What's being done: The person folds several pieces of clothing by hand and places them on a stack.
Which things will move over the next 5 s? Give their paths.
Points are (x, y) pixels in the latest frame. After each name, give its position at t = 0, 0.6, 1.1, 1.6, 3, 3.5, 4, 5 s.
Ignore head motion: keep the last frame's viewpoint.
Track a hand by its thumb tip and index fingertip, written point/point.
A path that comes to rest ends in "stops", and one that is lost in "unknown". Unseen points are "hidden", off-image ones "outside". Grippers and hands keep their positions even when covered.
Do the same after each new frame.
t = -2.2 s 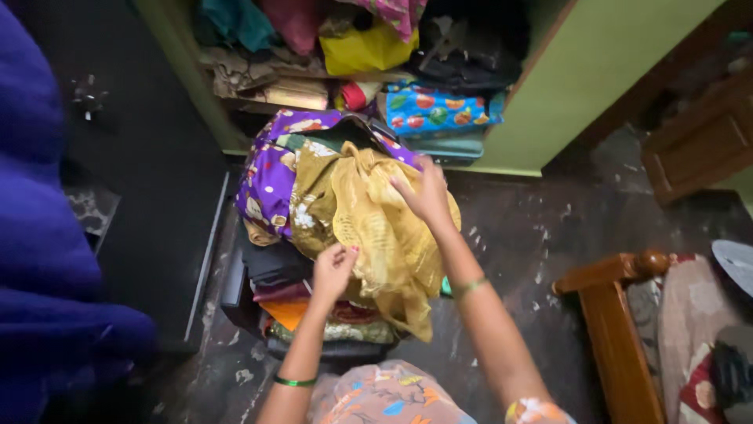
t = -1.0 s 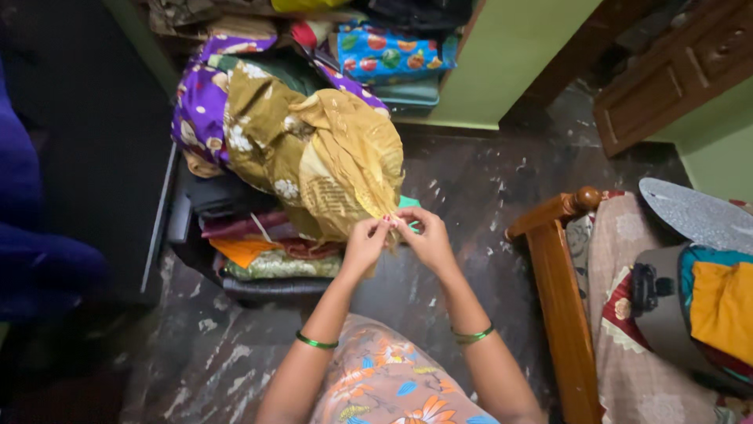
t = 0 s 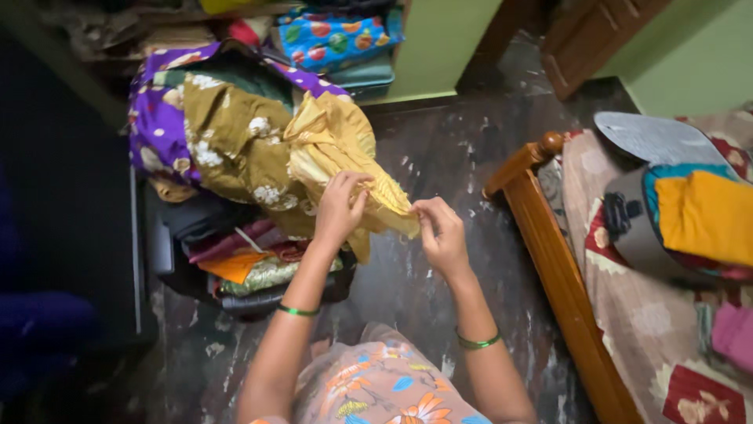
golden yellow scarf: (344, 163) (405, 214) (459, 321) (484, 368) (442, 272) (459, 261) (482, 252) (457, 306)
left hand: (364, 192)/(366, 181) (426, 252)/(428, 243) (479, 312)/(480, 299) (507, 314)/(505, 310) (419, 229)/(419, 228) (387, 242)/(405, 228) (373, 215)/(380, 206) (390, 296)/(382, 281)
right hand: (423, 212)/(416, 208) (500, 268)/(491, 266) (533, 286)/(521, 288) (560, 314)/(548, 315) (587, 213)/(583, 209) (697, 199)/(691, 199) (707, 186)/(702, 188) (589, 208)/(581, 208)

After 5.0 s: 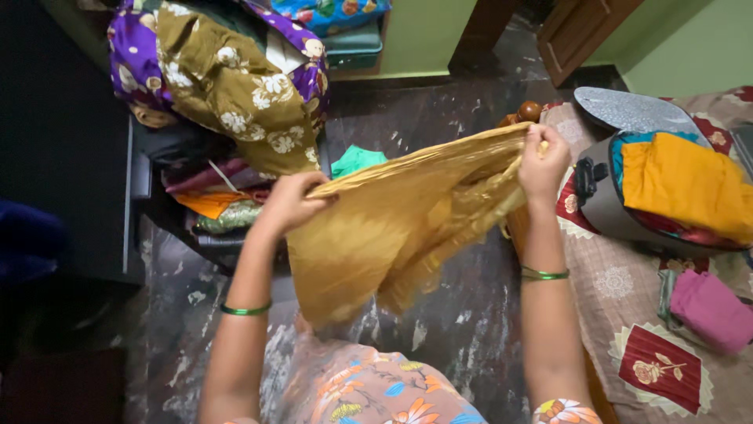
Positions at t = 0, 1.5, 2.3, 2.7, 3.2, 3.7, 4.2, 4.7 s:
golden yellow scarf: (400, 218) (240, 55) (245, 57) (243, 56) (244, 90) (273, 123) (383, 233) (424, 221)
left hand: (335, 200)/(330, 189) (135, 41)/(133, 33) (260, 85)/(263, 87) (264, 102)/(268, 102) (264, 153)/(280, 158) (333, 171)/(332, 149) (396, 249)/(398, 223) (370, 286)/(367, 266)
right hand: (530, 128)/(525, 132) outside (248, 42)/(250, 37) (269, 58)/(275, 52) (277, 148)/(277, 138) (372, 159)/(361, 144) (445, 163)/(429, 153) (527, 110)/(510, 103)

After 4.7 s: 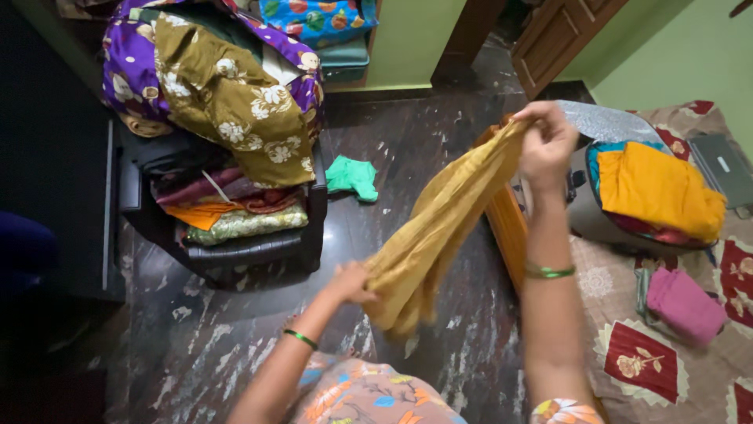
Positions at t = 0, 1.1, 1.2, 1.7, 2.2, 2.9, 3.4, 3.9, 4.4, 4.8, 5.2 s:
golden yellow scarf: (433, 233) (323, 96) (320, 86) (306, 7) outside (170, 64) (189, 110) (184, 86) (198, 63) (208, 60) (214, 60)
left hand: (378, 301)/(373, 281) (169, 38)/(168, 24) (167, 37)/(161, 24) outside outside (40, 111)/(47, 107) (71, 191)/(76, 186) (64, 147)/(67, 142) (46, 17)/(42, 11) outside (197, 53)/(174, 17)
right hand: (527, 128)/(514, 122) (528, 58)/(529, 42) (524, 36)/(524, 24) outside outside (349, 127)/(341, 137) (374, 202)/(366, 210) (369, 149)/(362, 152) (348, 49)/(348, 43) (310, 39)/(324, 14) (252, 58)/(262, 38)

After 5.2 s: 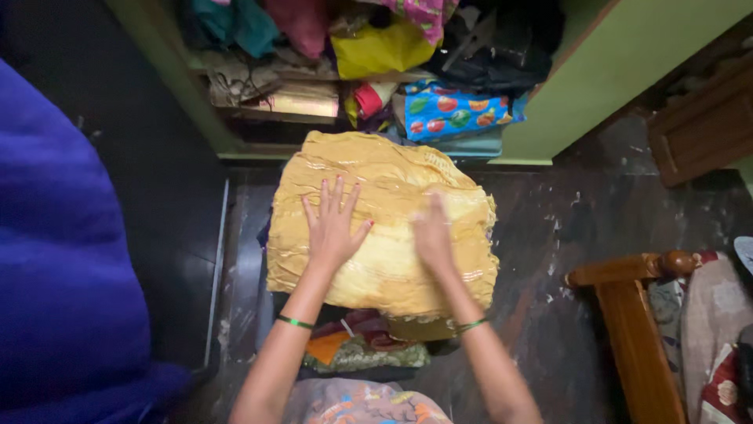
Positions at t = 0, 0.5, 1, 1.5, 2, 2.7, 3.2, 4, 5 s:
golden yellow scarf: (381, 224) (380, 220) (381, 225) (378, 242) (372, 247) (399, 171) (434, 112) (385, 238) (400, 238)
left hand: (368, 223)/(354, 182) (369, 220)/(352, 181) (366, 229)/(349, 191) (302, 297)/(318, 268) (272, 317)/(301, 294) (282, 113)/(293, 105) (276, 111)/(301, 88) (251, 298)/(278, 279) (290, 179)/(299, 168)
right hand: (419, 219)/(434, 194) (401, 216)/(411, 189) (409, 248)/(424, 223) (431, 320)/(419, 293) (432, 333)/(446, 304) (533, 169)/(523, 151) (567, 193)/(561, 164) (466, 341)/(460, 321) (503, 213)/(505, 211)

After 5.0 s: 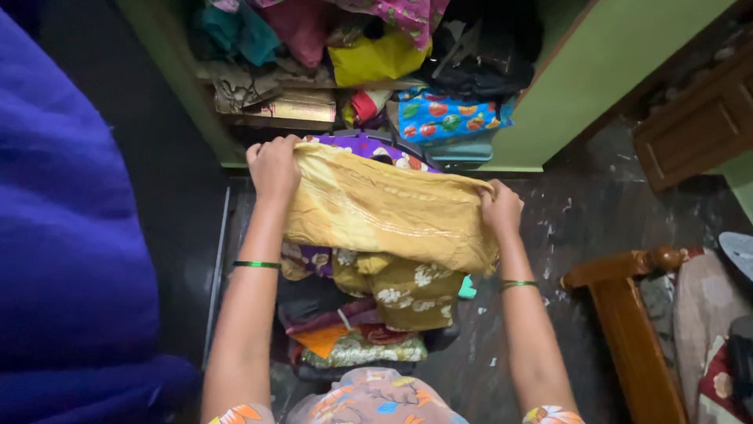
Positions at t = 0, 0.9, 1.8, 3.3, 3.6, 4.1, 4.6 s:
golden yellow scarf: (388, 210) (384, 203) (379, 206) (340, 199) (361, 165) (376, 117) (379, 202)
left hand: (289, 153)/(297, 144) (356, 190)/(341, 157) (358, 191)/(340, 159) (372, 191)/(361, 165) (376, 103)/(359, 67) (363, 45)/(342, 14) (300, 198)/(294, 173)
right hand: (482, 188)/(484, 187) (353, 197)/(358, 171) (431, 212)/(445, 193) (376, 250)/(416, 226) (405, 200)/(407, 193) (407, 173)/(409, 161) (437, 246)/(426, 208)

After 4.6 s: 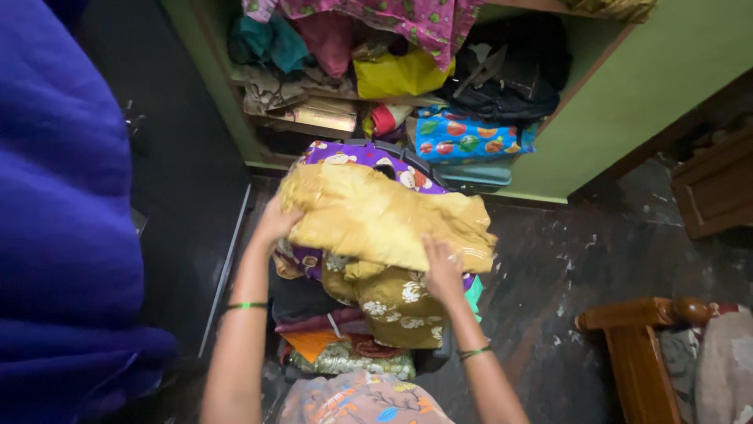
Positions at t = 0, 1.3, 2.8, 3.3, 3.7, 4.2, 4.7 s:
golden yellow scarf: (382, 219) (381, 215) (383, 213) (376, 231) (376, 234) (379, 220) (383, 216)
left hand: (305, 208)/(302, 183) (356, 219)/(345, 184) (335, 229)/(337, 223) (303, 303)/(307, 291) (296, 297)/(297, 275) (294, 180)/(291, 172) (375, 206)/(367, 173)
right hand: (437, 270)/(429, 231) (378, 229)/(392, 203) (470, 247)/(465, 232) (466, 296)/(460, 279) (494, 296)/(491, 279) (485, 208)/(486, 206) (422, 208)/(429, 191)

